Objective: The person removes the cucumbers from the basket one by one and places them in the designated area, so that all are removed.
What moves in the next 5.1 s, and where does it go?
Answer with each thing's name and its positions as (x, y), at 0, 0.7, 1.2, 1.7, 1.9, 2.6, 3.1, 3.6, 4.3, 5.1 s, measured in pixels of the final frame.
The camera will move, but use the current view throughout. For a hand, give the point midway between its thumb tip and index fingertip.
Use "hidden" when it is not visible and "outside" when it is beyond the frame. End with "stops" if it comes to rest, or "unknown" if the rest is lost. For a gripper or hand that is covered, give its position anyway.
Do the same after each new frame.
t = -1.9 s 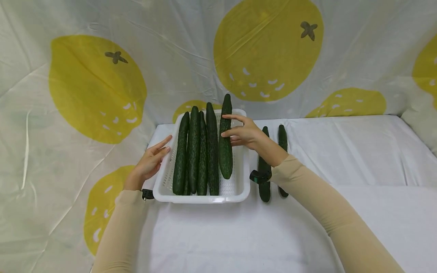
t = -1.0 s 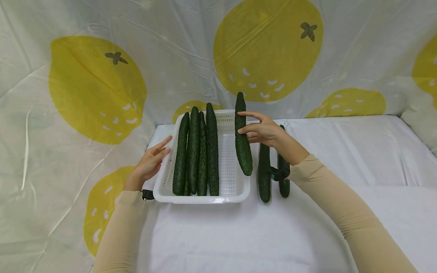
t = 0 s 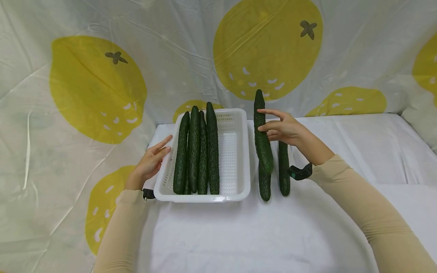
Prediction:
dark green cucumber: (261, 131) (279, 134) (290, 137) (298, 141) (300, 143) (302, 149) (303, 152) (301, 153) (297, 153) (295, 152)
right hand: (255, 120) (273, 122) (284, 125) (292, 129) (294, 131) (295, 138) (295, 143) (293, 144) (290, 145) (292, 135)

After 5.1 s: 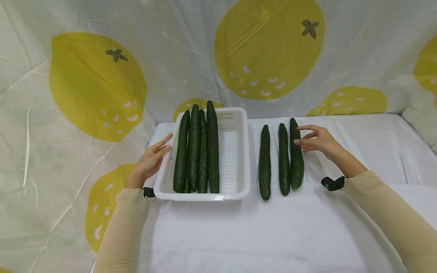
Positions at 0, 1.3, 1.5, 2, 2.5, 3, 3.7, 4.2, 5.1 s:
right hand: (292, 134) (236, 117) (228, 119) (214, 125) (208, 127) (207, 131) (204, 140) stops

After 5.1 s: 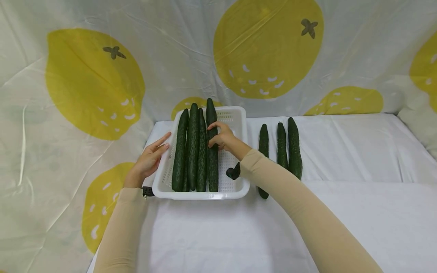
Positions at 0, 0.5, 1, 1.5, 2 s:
long dark green cucumber: (212, 145) (213, 143) (215, 140) (220, 135) (232, 132)
right hand: (202, 137) (204, 132) (207, 127) (213, 121) (226, 118)

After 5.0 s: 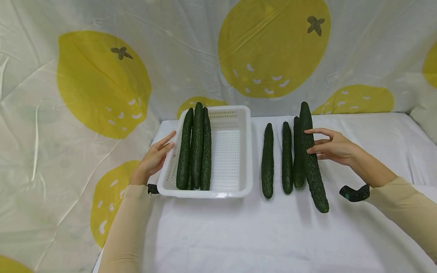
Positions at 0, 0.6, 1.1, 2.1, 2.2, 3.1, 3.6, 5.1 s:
long dark green cucumber: (311, 157) (320, 157) (324, 156) (325, 153) (324, 153) (322, 153) (319, 153) (315, 154)
right hand: (302, 141) (312, 141) (317, 142) (316, 140) (316, 140) (311, 142) stops

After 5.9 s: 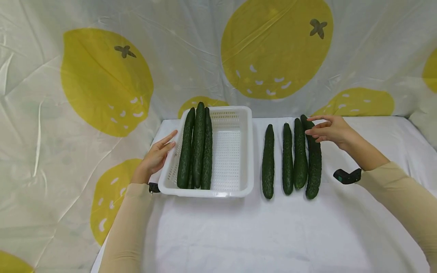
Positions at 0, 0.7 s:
right hand: (301, 125) (267, 111)

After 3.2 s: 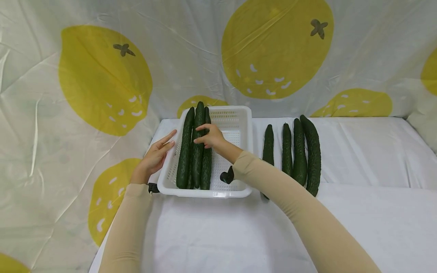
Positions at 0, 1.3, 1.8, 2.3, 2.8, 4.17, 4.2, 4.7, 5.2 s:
curved dark green cucumber: (198, 145) (198, 145) (198, 144) (198, 144) (198, 144) (202, 136) (202, 135) (211, 133) (227, 135)
right hand: (190, 135) (188, 137) (188, 136) (187, 136) (189, 136) (193, 125) (193, 124) (203, 119) (220, 120)

